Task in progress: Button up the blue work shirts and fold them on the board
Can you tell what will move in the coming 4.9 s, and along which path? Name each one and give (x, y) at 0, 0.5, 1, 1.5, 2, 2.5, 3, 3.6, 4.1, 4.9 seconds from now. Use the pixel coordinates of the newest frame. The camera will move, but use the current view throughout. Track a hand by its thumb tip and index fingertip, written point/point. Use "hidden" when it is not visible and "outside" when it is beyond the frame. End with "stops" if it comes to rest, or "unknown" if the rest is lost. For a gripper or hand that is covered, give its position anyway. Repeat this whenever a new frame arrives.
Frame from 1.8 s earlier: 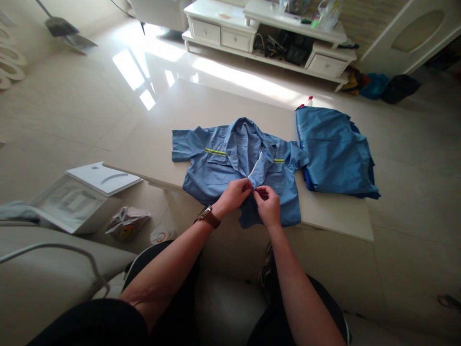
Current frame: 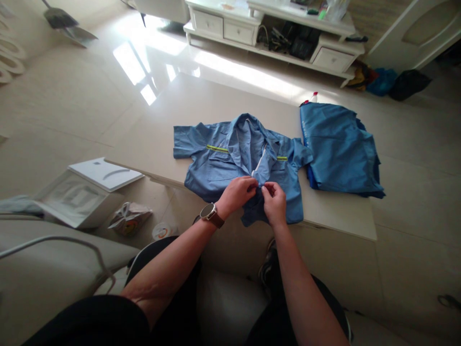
left hand: (253, 189)/(258, 191) (255, 190)/(258, 191) (254, 189)/(255, 186) (255, 185)/(249, 180) (256, 194)/(254, 183) (250, 201)/(250, 194) (251, 184)/(249, 182) (248, 185)/(250, 187) (252, 188)/(255, 190) (254, 187)/(256, 187)

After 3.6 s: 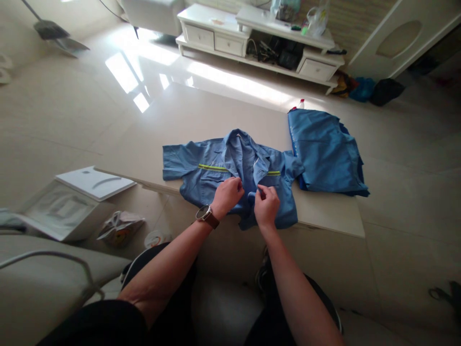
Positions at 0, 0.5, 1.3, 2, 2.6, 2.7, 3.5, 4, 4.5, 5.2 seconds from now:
left hand: (240, 189)/(242, 191) (243, 191)/(246, 193) (245, 190)/(248, 190) (248, 192)/(248, 194) (249, 190)/(247, 190) (249, 190)/(247, 191) (250, 192)/(245, 194) (249, 191)/(244, 187) (248, 199)/(246, 188) (250, 202)/(248, 193)
right hand: (259, 190)/(256, 186) (254, 189)/(253, 188) (251, 192)/(248, 189) (250, 193)/(247, 190) (251, 191)/(251, 191) (252, 191)/(252, 192) (251, 191)/(251, 192) (252, 191)/(250, 192) (253, 188)/(253, 193) (255, 191)/(261, 187)

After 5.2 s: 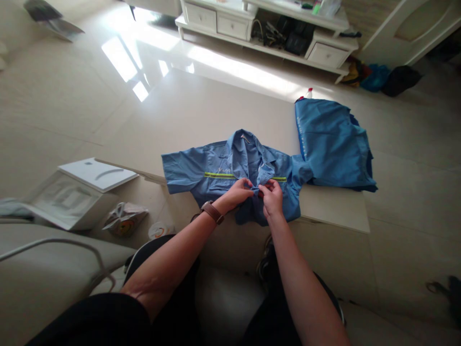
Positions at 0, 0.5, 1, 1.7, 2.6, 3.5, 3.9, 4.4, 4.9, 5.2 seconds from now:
left hand: (254, 196)/(252, 187) (242, 184)/(241, 180) (245, 177)/(240, 174) (250, 181)/(250, 180) (251, 184)/(255, 184) (253, 182)/(251, 183) (251, 184)/(248, 181) (249, 184)/(244, 180) (252, 184)/(245, 176) (253, 184)/(246, 175)
right hand: (260, 185)/(266, 181) (263, 185)/(268, 178) (259, 186)/(259, 180) (255, 188)/(254, 183) (258, 184)/(256, 183) (256, 185)/(255, 185) stops

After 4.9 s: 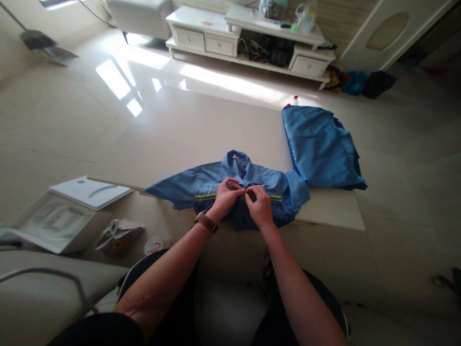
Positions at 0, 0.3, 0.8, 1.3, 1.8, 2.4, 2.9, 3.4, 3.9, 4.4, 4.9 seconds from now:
blue work shirt with yellow stripe: (238, 194) (238, 194) (239, 195) (239, 194) (239, 195) (239, 196) (235, 198) (234, 205) (238, 207) (241, 324) outside
left hand: (245, 191)/(238, 184) (246, 191)/(239, 183) (250, 195)/(243, 185) (248, 194)/(244, 193) (249, 195)/(247, 196) (237, 194)/(239, 191) (199, 184)/(196, 173) (198, 176)/(198, 178) (189, 175)/(189, 177) (136, 230)/(145, 227) (106, 188)/(114, 194)
right hand: (247, 194)/(245, 195) (248, 192)/(248, 194) (250, 190)/(252, 193) (250, 190)/(253, 192) (251, 190)/(252, 192) (250, 192)/(253, 194) (270, 194)/(270, 189) (278, 198)/(281, 189) (296, 199)/(300, 204) (386, 281)/(378, 273) (358, 214)/(354, 226)

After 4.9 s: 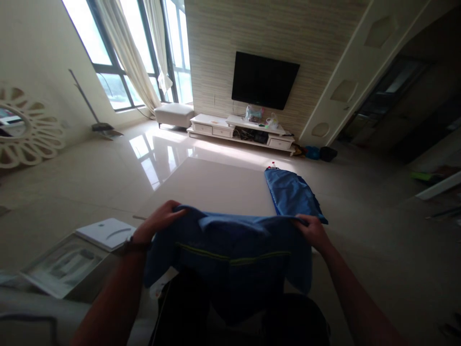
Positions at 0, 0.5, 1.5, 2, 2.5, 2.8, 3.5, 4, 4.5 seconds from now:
blue work shirt with yellow stripe: (230, 264) (223, 198) (220, 206) (218, 210) (219, 214) (219, 214) (221, 212) stops
left hand: (190, 210)/(184, 216) (219, 193)/(215, 184) unknown
right hand: (290, 218)/(293, 227) (248, 196)/(247, 191) unknown

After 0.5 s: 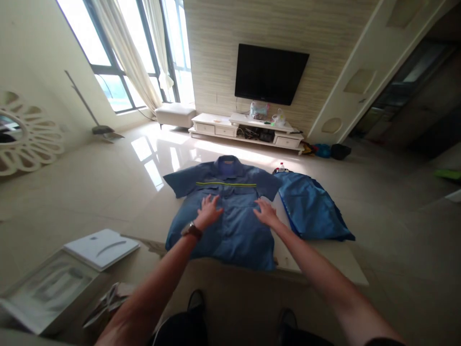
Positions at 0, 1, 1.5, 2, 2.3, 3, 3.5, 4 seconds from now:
blue work shirt with yellow stripe: (227, 211) (223, 220) (222, 223) (222, 228) (222, 228) (225, 225) stops

